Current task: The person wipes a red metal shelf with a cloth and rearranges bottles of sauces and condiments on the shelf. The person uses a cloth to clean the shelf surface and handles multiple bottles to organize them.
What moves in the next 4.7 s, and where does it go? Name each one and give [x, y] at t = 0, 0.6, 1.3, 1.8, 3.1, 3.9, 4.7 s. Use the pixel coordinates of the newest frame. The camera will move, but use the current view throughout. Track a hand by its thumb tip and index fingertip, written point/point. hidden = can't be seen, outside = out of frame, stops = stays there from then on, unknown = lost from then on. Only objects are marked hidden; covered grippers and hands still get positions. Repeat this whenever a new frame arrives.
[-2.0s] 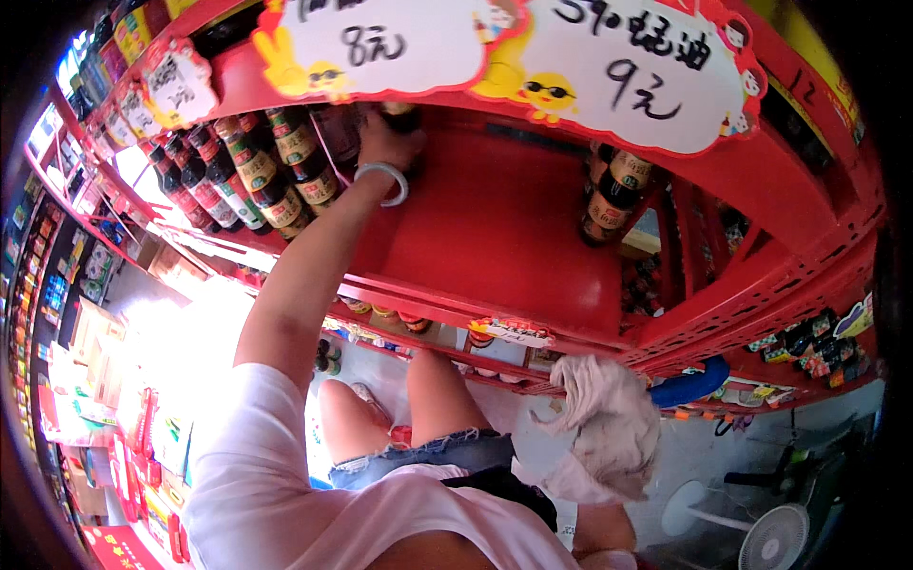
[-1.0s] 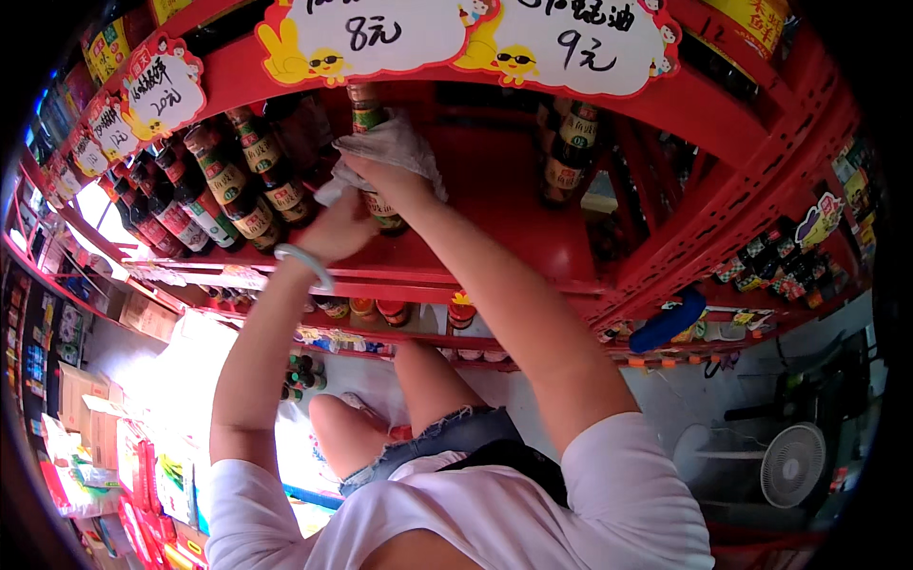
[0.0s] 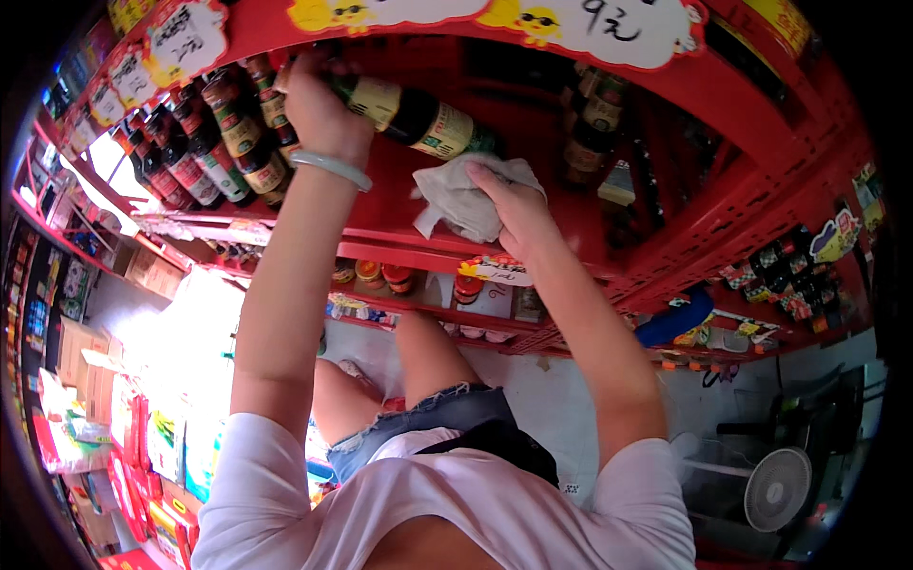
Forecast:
off-white cleaning cloth: [471, 195] [667, 397] [650, 386] [610, 381] [497, 314] [414, 147] [430, 195]
dark sauce bottle with gold label: [407, 117] [581, 160] [604, 171] [603, 151] stops
dark sauce bottle with gold label: [245, 142] [245, 142] [245, 142] [245, 142] [317, 128] [389, 128] [360, 149]
left hand: [326, 48]/[330, 56] [603, 77]/[595, 80] [647, 92]/[647, 76] [443, 139]/[386, 113] [359, 162]/[321, 146] [403, 197]/[394, 154] [342, 90]/[344, 97]
right hand: [482, 157]/[484, 156] [707, 413]/[699, 373] [667, 398]/[660, 370] [649, 423]/[624, 361] [480, 342]/[506, 258] [361, 135]/[377, 126] [385, 216]/[408, 170]

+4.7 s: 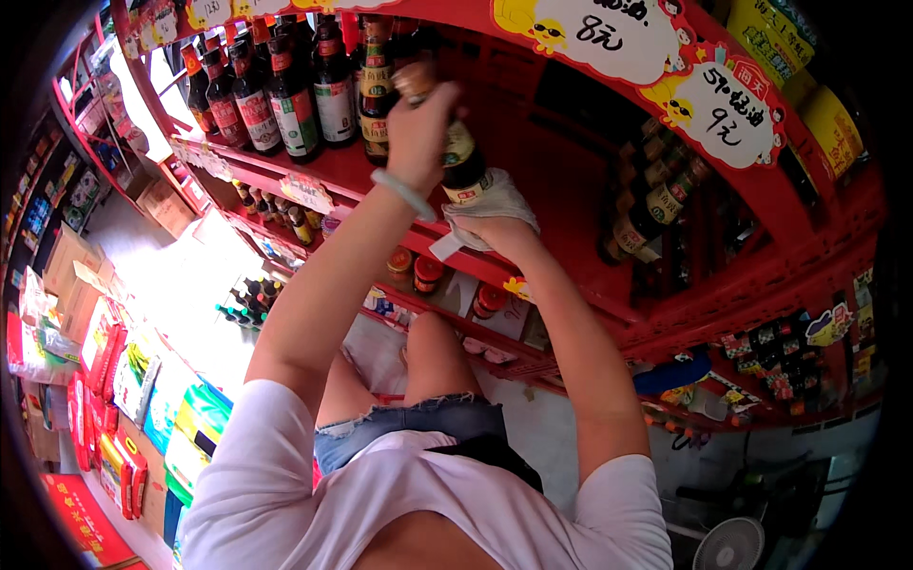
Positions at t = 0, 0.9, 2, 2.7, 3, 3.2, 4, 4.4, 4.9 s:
off-white cleaning cloth: [492, 207] [685, 407] [633, 425] [553, 259] [468, 82] [457, 74] [467, 159] [462, 179] [538, 264]
dark sauce bottle with gold label: [452, 145] [559, 192] [670, 252] stops
dark sauce bottle with gold label: [375, 97] [375, 97] [375, 97] [399, 85] [451, 120] [452, 122] [457, 95] [395, 145] [434, 104]
left hand: [458, 86]/[454, 93] [581, 140]/[574, 151] [677, 228]/[639, 171] [419, 122]/[376, 107] [469, 162]/[425, 134] [467, 170]/[428, 131] [471, 86]/[444, 72] [336, 90]/[345, 95] [350, 42]/[363, 39]
right hand: [447, 215]/[476, 178] [714, 425]/[722, 395] [647, 447]/[655, 411] [527, 298]/[527, 245] [461, 62]/[475, 39] [455, 36]/[464, 35] [421, 148]/[430, 122] [423, 195]/[443, 158] [522, 254]/[536, 225]

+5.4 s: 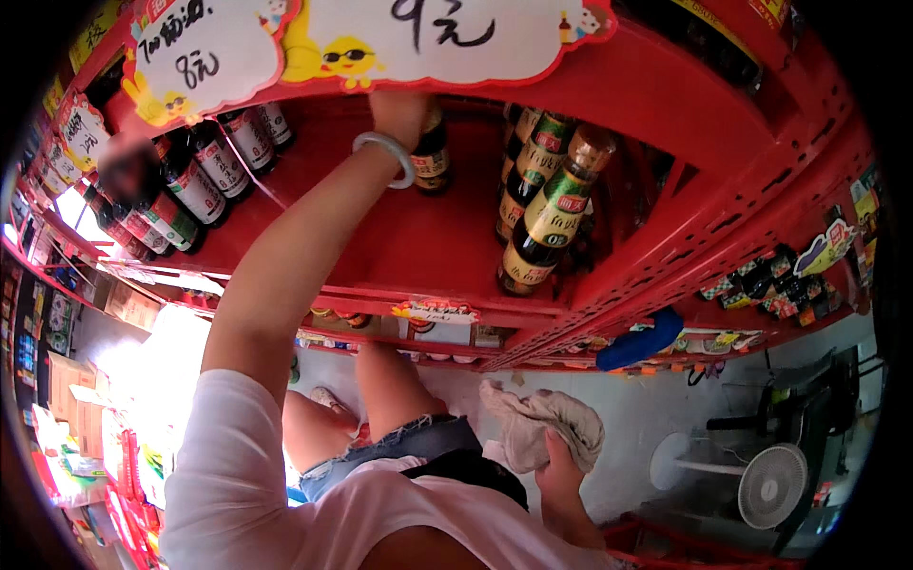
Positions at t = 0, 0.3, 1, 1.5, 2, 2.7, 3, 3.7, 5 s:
off-white cleaning cloth: [545, 425] [554, 420] [552, 408] [553, 412] [532, 406] [458, 431] [437, 361] [285, 137] [319, 214]
dark sauce bottle with gold label: [428, 142] [468, 152] [480, 131] [485, 131] [471, 103] [471, 103] [471, 103] hidden hidden
dark soy sauce bottle with white label: [167, 215] [167, 215] [167, 215] [167, 215] [164, 206] [182, 203] [231, 201] [267, 216] [252, 199]
left hand: [439, 93]/[437, 83] [492, 104]/[490, 85] [492, 134]/[474, 111] [494, 135]/[470, 112] [213, 191]/[167, 196] [211, 214]/[188, 215] [274, 216]/[237, 205] [321, 246]/[288, 204] [314, 244]/[284, 204]
right hand: [546, 431]/[555, 402] [557, 423]/[569, 397] [563, 407]/[567, 386] [561, 422]/[564, 396] [508, 421]/[529, 396] [525, 448]/[484, 395] [476, 392]/[448, 332] [261, 144]/[249, 117] [284, 225]/[292, 173]

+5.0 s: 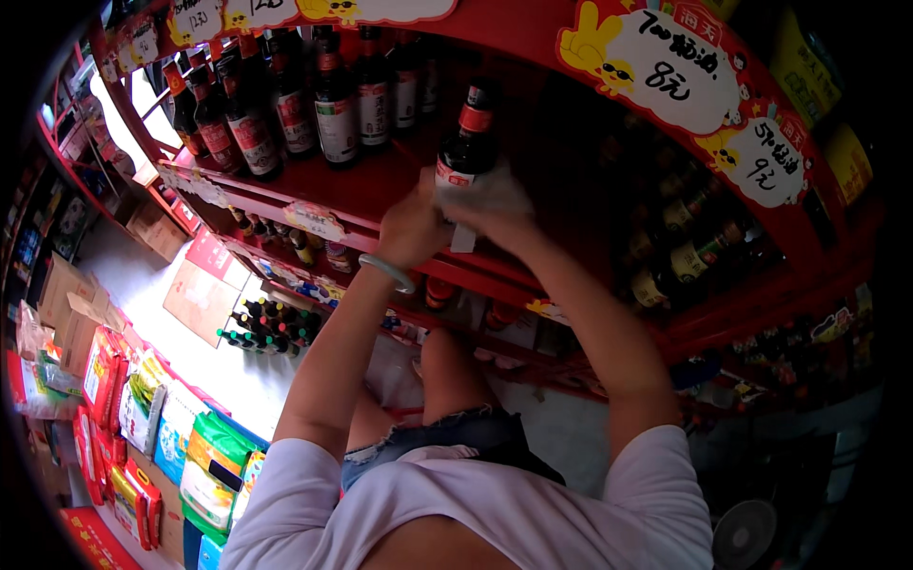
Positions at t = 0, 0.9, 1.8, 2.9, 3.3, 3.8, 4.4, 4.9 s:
off-white cleaning cloth: [488, 197] [476, 202] [635, 408] [630, 393] [608, 416] [559, 249] [509, 124] [501, 134]
dark soy sauce bottle with white label: [462, 160] [465, 158] [557, 156] [620, 167] stops
dark soy sauce bottle with white label: [335, 120] [335, 120] [335, 120] [334, 98] [339, 111] [451, 162] [470, 165] [483, 165]
left hand: [463, 222]/[444, 174] [450, 169]/[430, 131] [554, 188]/[542, 159] [372, 96]/[311, 97] [364, 119]/[319, 112] [469, 181]/[442, 146] [489, 196]/[450, 143] [480, 196]/[455, 153]
right hand: [450, 195]/[465, 148] [439, 190]/[473, 152] [667, 416]/[642, 371] [644, 419]/[632, 374] [620, 432]/[607, 390] [550, 260]/[563, 217] [473, 103]/[488, 76] [468, 99]/[480, 101]

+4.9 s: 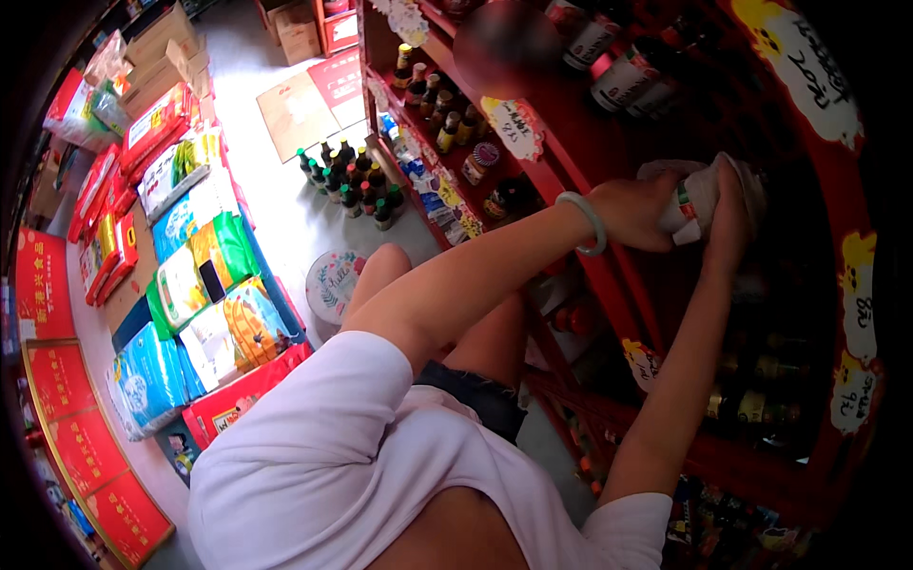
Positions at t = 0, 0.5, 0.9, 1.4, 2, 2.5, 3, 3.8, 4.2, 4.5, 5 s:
off-white cleaning cloth: [720, 197] [660, 251] [662, 245] [670, 451] [621, 452] [619, 457] [626, 462] [620, 449] [612, 452] stops
dark soy sauce bottle with white label: [758, 290] [758, 290] [758, 290] [758, 290] [747, 273] [739, 260] [735, 245] [752, 255] hidden hidden hidden
dark soy sauce bottle with white label: [688, 204] [690, 201] [683, 183] [684, 210] [722, 291] [711, 287] [711, 287] [728, 293] [735, 273] [739, 278] [749, 285]
left hand: [674, 227]/[675, 175] [689, 182]/[683, 176] [670, 223]/[671, 154] [683, 245]/[682, 193] [726, 318]/[732, 267] [745, 275]/[756, 257] [729, 260]/[741, 240] [713, 309]/[734, 268] [718, 282]/[733, 249] [718, 283]/[733, 249] [741, 240]/[730, 225]
right hand: [724, 151]/[722, 157] [640, 222]/[648, 211] [634, 232]/[639, 214] [691, 444]/[707, 433] [615, 436]/[630, 435] [618, 442]/[626, 443] [626, 446]/[631, 448] [621, 437]/[627, 438] [611, 439]/[620, 439] stops

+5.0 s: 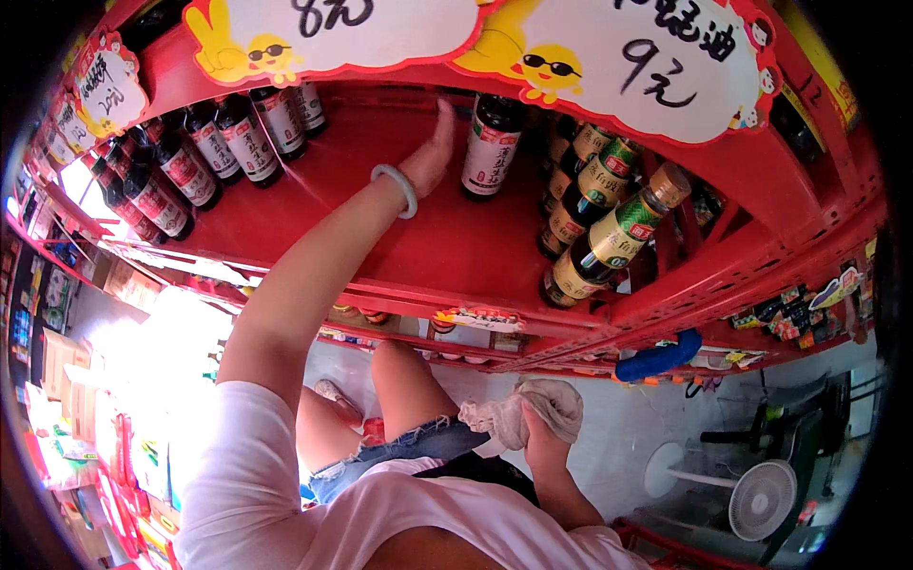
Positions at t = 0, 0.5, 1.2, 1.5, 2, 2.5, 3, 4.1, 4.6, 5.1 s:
off-white cleaning cloth: [534, 412] [530, 408] [531, 410] [536, 410] [521, 394] [418, 266] [293, 110] [358, 212] [381, 207] [515, 277]
dark soy sauce bottle with white label: [248, 142] [248, 142] [248, 142] [248, 142] [244, 132] [300, 163] [305, 184] [304, 178] [301, 176] [347, 138]
left hand: [462, 118]/[461, 113] [470, 101]/[500, 111] [457, 94]/[496, 104] [444, 114]/[416, 99] [276, 124]/[233, 138] [320, 184]/[291, 163] [328, 203]/[304, 173] [301, 197]/[305, 168] [321, 200]/[300, 175] [370, 155]/[345, 127]
right hand: [521, 402]/[531, 393] [521, 397]/[534, 387] [528, 395]/[538, 387] [534, 400]/[541, 389] [490, 387]/[499, 353] [396, 246]/[419, 190] [245, 118]/[257, 96] [318, 244]/[330, 194] [348, 209]/[358, 189] [533, 275]/[526, 253]

